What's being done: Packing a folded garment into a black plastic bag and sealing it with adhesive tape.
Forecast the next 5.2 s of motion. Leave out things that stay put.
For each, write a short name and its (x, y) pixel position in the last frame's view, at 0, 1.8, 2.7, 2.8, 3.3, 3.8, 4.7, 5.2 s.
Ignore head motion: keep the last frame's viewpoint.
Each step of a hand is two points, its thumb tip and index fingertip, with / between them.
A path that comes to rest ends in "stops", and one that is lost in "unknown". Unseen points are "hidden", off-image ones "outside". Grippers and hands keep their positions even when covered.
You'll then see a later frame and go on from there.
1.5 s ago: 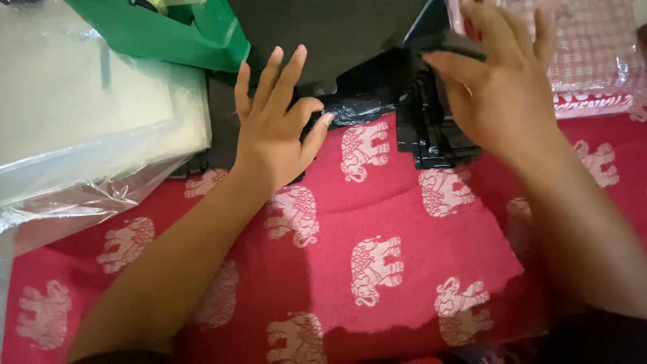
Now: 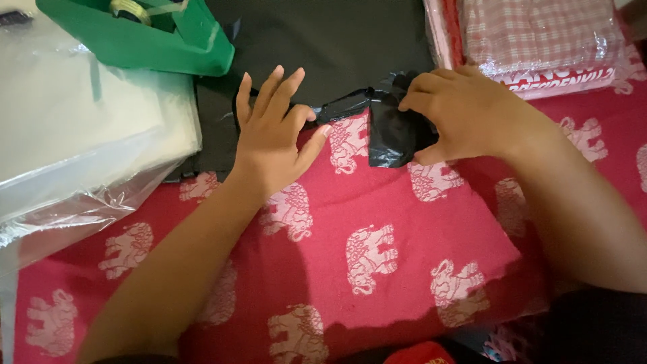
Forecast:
black plastic bag: hidden hidden (346, 77) (341, 76) (349, 80) (350, 81) (372, 79) (352, 97)
green tape dispenser: (142, 32) (142, 32) (142, 32) (142, 32) (142, 32) (142, 32) (142, 32) (145, 45)
left hand: (325, 128)/(308, 120) (316, 69)/(320, 42) (326, 87)/(313, 44) (324, 90)/(312, 45) (329, 107)/(323, 77) (325, 85)/(321, 77) (337, 83)/(319, 64) (217, 30)/outside
right hand: (425, 158)/(407, 107) (382, 26)/(390, 23) (375, 47)/(365, 12) (366, 73)/(359, 40) (379, 93)/(371, 69) (379, 72)/(382, 56) (442, 47)/(436, 40) (443, 76)/(440, 80)

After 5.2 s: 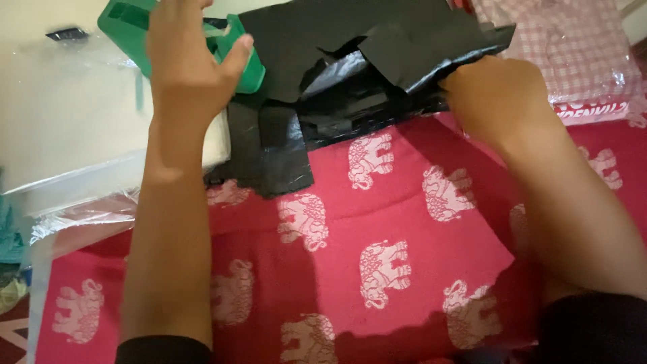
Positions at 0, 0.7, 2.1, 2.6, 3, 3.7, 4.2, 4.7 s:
black plastic bag: (369, 106) (352, 106) (368, 216) (375, 230) (425, 209) (362, 159) (320, 165) (305, 184)
green tape dispenser: (184, 49) (196, 38) (192, 45) (183, 39) stops
left hand: (248, 37)/(219, 1) (261, 71)/(165, 16) (250, 68)/(242, 63) (275, 262)/(253, 236) (291, 275)/(288, 267) (131, 206)/(134, 164) (155, 128)/(106, 93) (272, 215)/(236, 150)
right hand: (461, 90)/(456, 93) (454, 107)/(452, 101) (430, 296)/(415, 240) (448, 255)/(441, 250) (592, 90)/(564, 80) (635, 90)/(633, 66) (535, 156)/(567, 120) (582, 85)/(588, 57)

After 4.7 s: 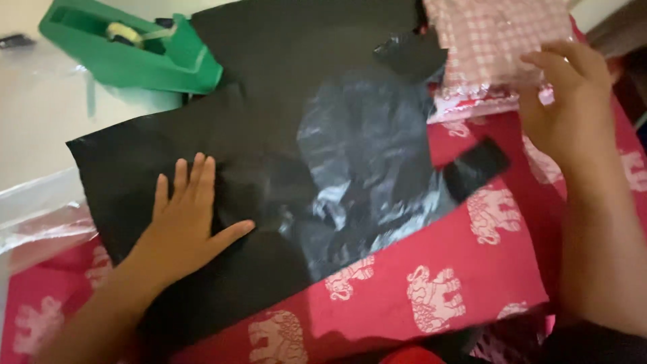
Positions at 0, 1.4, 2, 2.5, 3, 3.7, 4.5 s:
black plastic bag: (278, 192) (244, 179) (247, 194) (243, 204) (229, 213) (211, 217) (207, 213)
red plaid garment in clear wrap: (500, 42) (538, 38) (541, 49) (530, 63) (531, 73) (524, 72) (535, 78)
left hand: (246, 226)/(205, 163) (222, 236)/(225, 189) (208, 220)/(201, 185) (193, 221)/(175, 184) (176, 219)/(150, 185) (150, 209)/(120, 189) (168, 223)/(124, 191)
right hand: (524, 83)/(526, 57) (483, 98)/(495, 78) (496, 101)/(515, 59) (524, 78)/(518, 59) (521, 102)/(541, 72) (576, 75)/(549, 112) (596, 70)/(587, 68)

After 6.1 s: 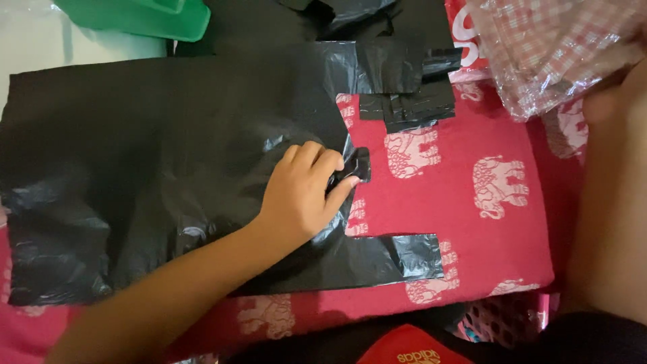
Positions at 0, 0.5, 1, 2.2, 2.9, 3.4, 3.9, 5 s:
black plastic bag: (192, 177) (185, 183) (172, 178) (142, 202) (135, 203) (157, 191) (177, 194) (195, 199)
red plaid garment in clear wrap: (556, 45) (522, 73) (480, 106) (401, 147) (396, 144) (404, 172) (384, 181) (394, 188)
left hand: (353, 181)/(342, 167) (328, 174)/(326, 167) (318, 160)/(313, 155) (313, 289)/(293, 230) (231, 218)/(206, 167) (227, 208)/(199, 183) (294, 72)/(306, 60) (284, 49)/(283, 44)

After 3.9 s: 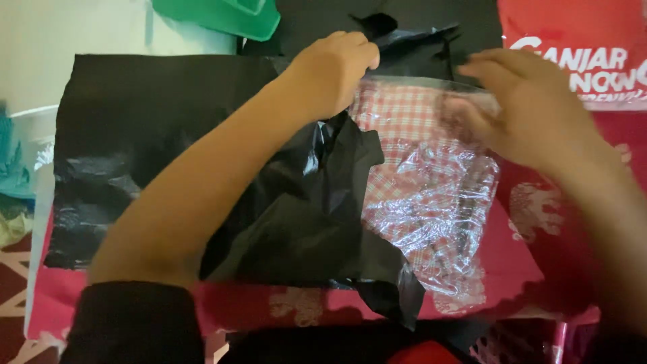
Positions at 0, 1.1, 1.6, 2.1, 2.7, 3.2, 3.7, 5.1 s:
black plastic bag: (233, 172) (249, 179) (249, 174) (253, 172) (255, 171) (266, 161) (246, 144) (243, 145)
red plaid garment in clear wrap: (425, 187) (436, 193) (432, 199) (439, 198) (429, 206) (423, 193) (427, 197) (419, 166)
left hand: (355, 77)/(369, 67) (351, 56)/(349, 51) (375, 89)/(343, 84) (338, 58)/(374, 41) (366, 49)/(397, 47) (450, 41)/(435, 17) (367, 166)/(366, 126) (386, 133)/(375, 65)
right hand: (460, 109)/(469, 67) (448, 138)/(442, 94) (448, 139)/(434, 98) (453, 154)/(446, 113) (435, 158)/(423, 125) (424, 116)/(432, 82) (482, 154)/(492, 152) (429, 161)/(424, 130)

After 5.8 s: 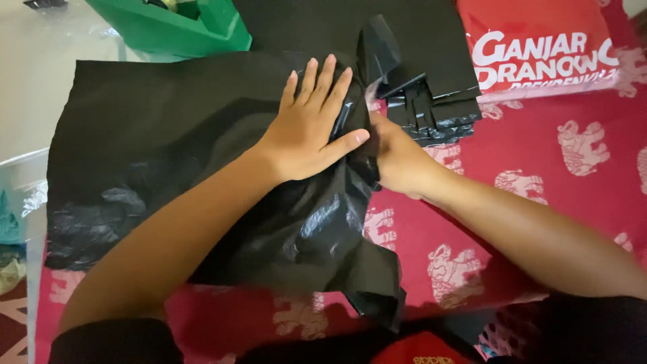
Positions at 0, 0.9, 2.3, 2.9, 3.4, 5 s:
black plastic bag: (222, 167) (209, 177) (175, 182) (329, 116) (368, 101) (344, 108)
left hand: (360, 135)/(345, 74) (252, 261)/(235, 197) (224, 288)/(227, 307) (313, 224)/(315, 205) (294, 155)/(289, 171) (178, 275)/(200, 206)
right hand: (353, 156)/(341, 124) (423, 30)/(405, 17) (289, 100)/(306, 89) (457, 103)/(468, 93) (508, 167)/(502, 156) (617, 278)/(604, 288)

